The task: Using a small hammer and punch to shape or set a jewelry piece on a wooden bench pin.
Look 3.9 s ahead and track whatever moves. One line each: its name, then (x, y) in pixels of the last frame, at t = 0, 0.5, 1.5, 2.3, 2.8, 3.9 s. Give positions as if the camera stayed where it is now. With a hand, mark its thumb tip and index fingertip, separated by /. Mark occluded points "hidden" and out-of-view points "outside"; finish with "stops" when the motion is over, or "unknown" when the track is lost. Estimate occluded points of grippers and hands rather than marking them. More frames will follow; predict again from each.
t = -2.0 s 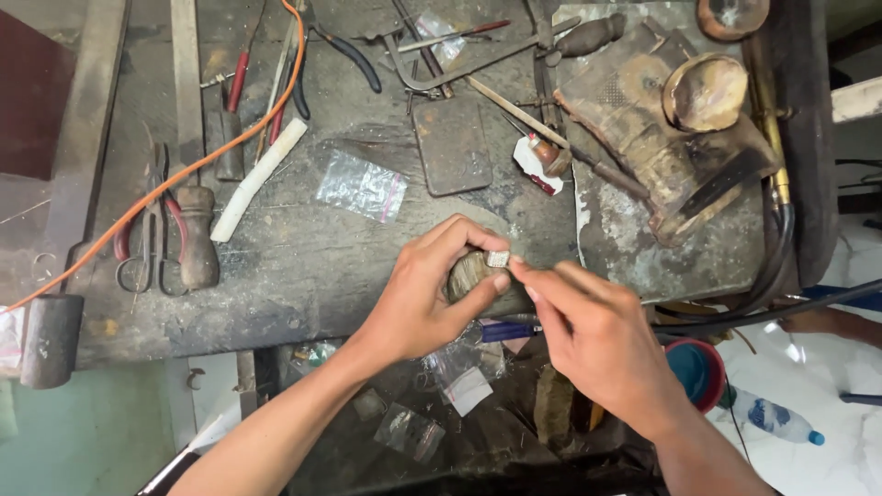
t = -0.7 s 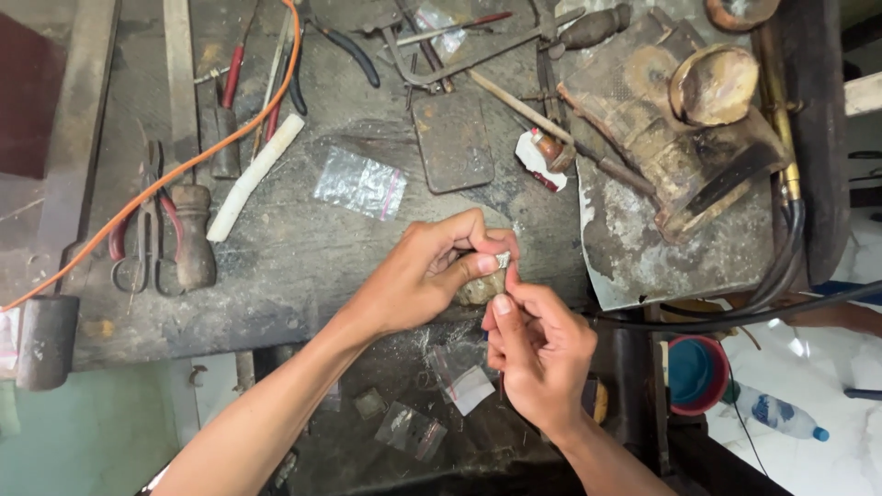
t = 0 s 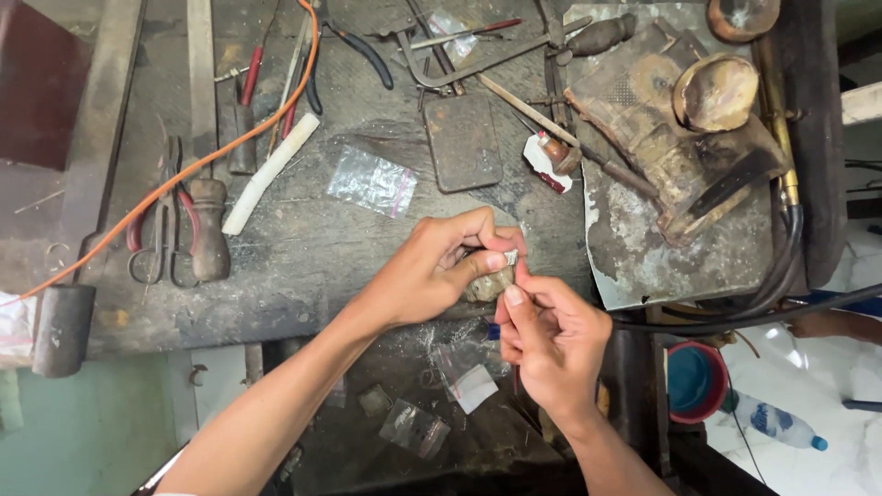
small silver jewelry piece: (510, 256) (511, 257) (502, 249) (491, 239) (484, 230) (487, 226)
left hand: (506, 255)/(480, 260) (508, 260)/(497, 262) (490, 256)/(505, 245) (489, 255)/(488, 206) (481, 241)/(479, 214) (484, 236)/(484, 212)
right hand: (507, 296)/(500, 293) (515, 287)/(502, 300) (603, 206)/(598, 211) (567, 114)/(558, 114) (582, 92)/(569, 80) (589, 232)/(583, 217)

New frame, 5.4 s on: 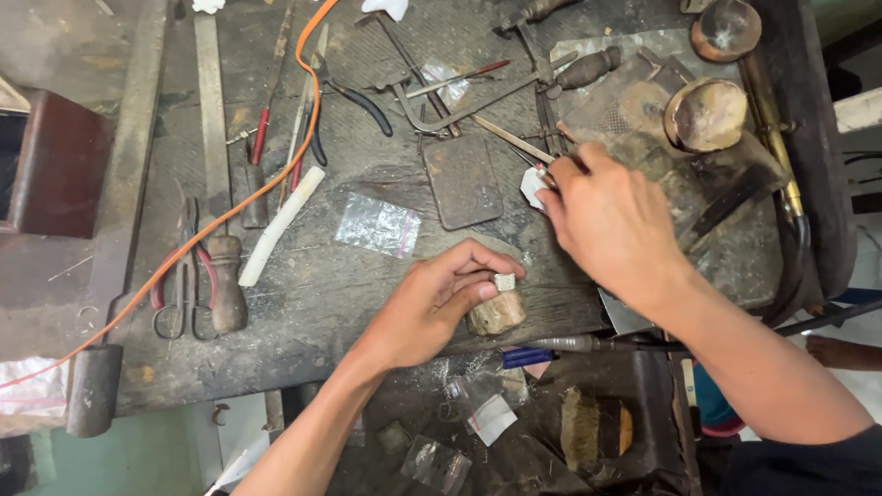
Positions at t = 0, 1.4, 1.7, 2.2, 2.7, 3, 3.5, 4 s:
small punch with round wooden handle: (547, 176) (579, 309) (581, 310) (572, 310) hidden hidden hidden hidden
right hand: (551, 192)/(560, 177) (546, 300)/(532, 293) (547, 299)/(531, 290) (545, 298)/(535, 293) (546, 300)/(530, 302) (542, 297)/(543, 309) (554, 301)/(530, 308) (540, 299)/(550, 314)

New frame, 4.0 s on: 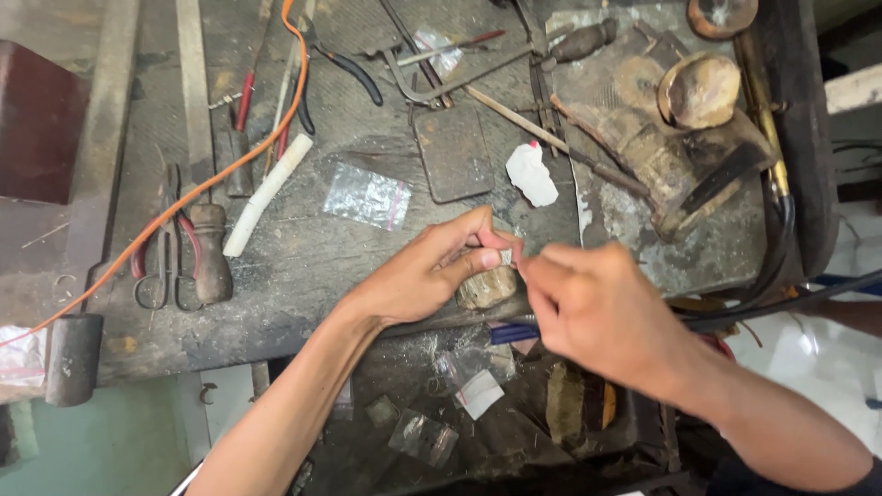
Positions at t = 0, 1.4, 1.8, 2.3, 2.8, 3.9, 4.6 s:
right hand: (530, 276)/(540, 290) (530, 270)/(532, 284) (534, 270)/(525, 284) (532, 270)/(520, 267) (533, 270)/(522, 265) (527, 271)/(541, 295) (533, 273)/(519, 262)

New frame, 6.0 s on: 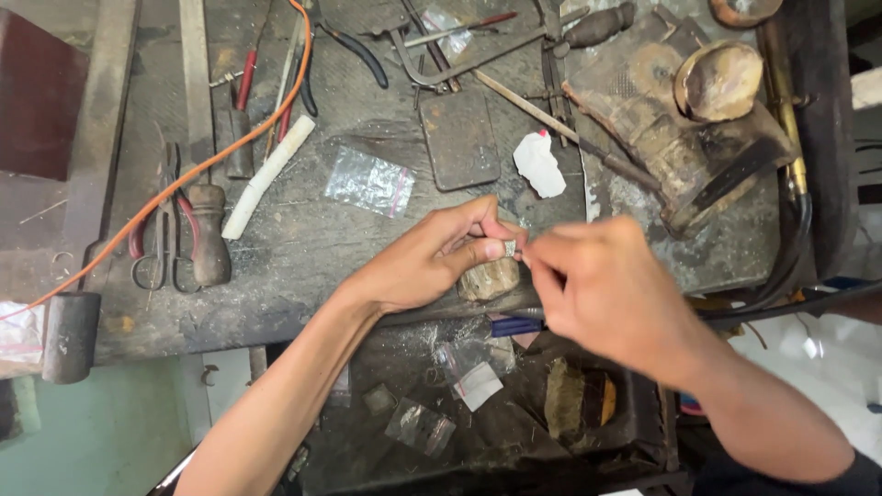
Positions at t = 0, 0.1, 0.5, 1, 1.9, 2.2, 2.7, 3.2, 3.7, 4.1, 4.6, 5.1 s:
right hand: (531, 251)/(554, 285) (529, 251)/(549, 277) (540, 259)/(525, 255) (537, 260)/(529, 250) (539, 260)/(529, 256) (537, 258)/(525, 257) (535, 256)/(525, 268) (533, 253)/(528, 269) (538, 258)/(529, 248) (537, 259)/(533, 256) (540, 255)/(526, 255) (537, 256)/(531, 271)

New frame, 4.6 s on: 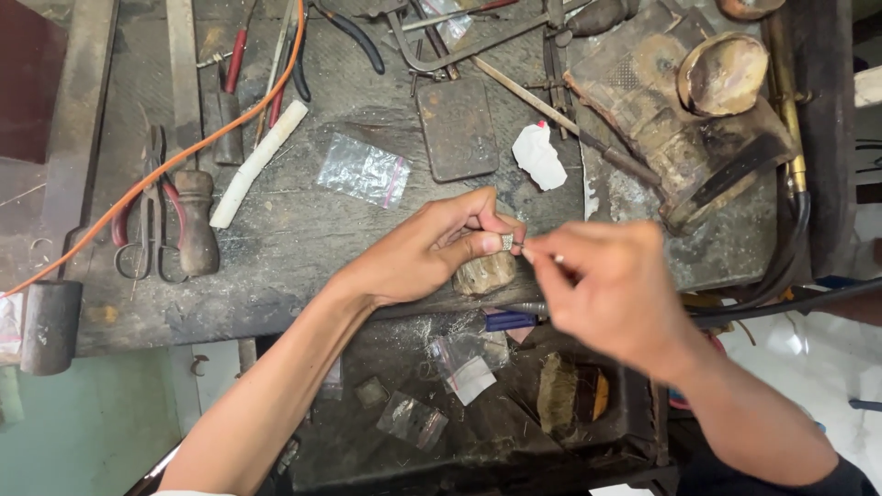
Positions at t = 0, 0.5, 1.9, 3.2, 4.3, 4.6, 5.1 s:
right hand: (536, 248)/(522, 248) (533, 249)/(526, 264) (536, 249)/(523, 243) (533, 251)/(521, 243) (529, 245)/(525, 246) (532, 245)/(519, 250) (533, 243)/(531, 266)

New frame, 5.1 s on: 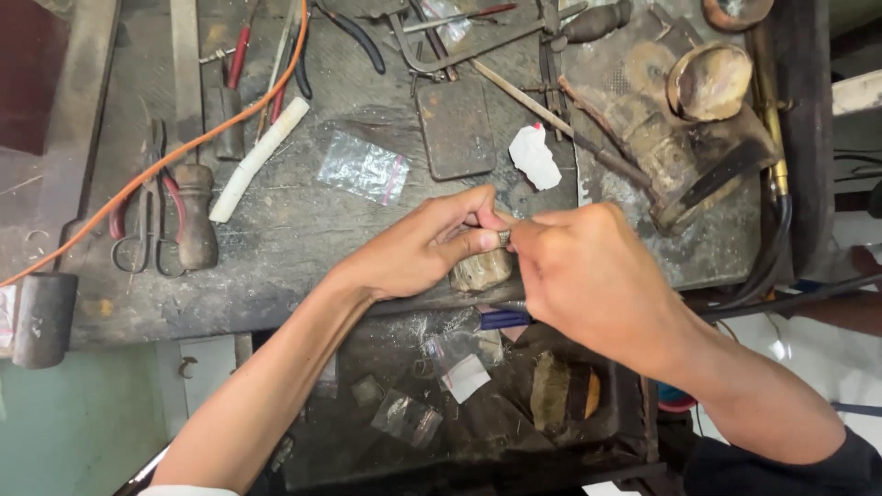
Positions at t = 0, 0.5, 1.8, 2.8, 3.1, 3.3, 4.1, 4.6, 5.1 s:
small punch with round wooden handle: (567, 254) (571, 256) (564, 260) (554, 249) (551, 246) (549, 244) (573, 256) (559, 258) (556, 237)
right hand: (531, 239)/(528, 261) (531, 244)/(520, 233) (533, 243)/(520, 237) (534, 237)/(512, 245) (529, 239)/(518, 256) (528, 238)/(537, 260) (529, 242)/(521, 235) (528, 244)/(518, 247) (533, 236)/(518, 256)

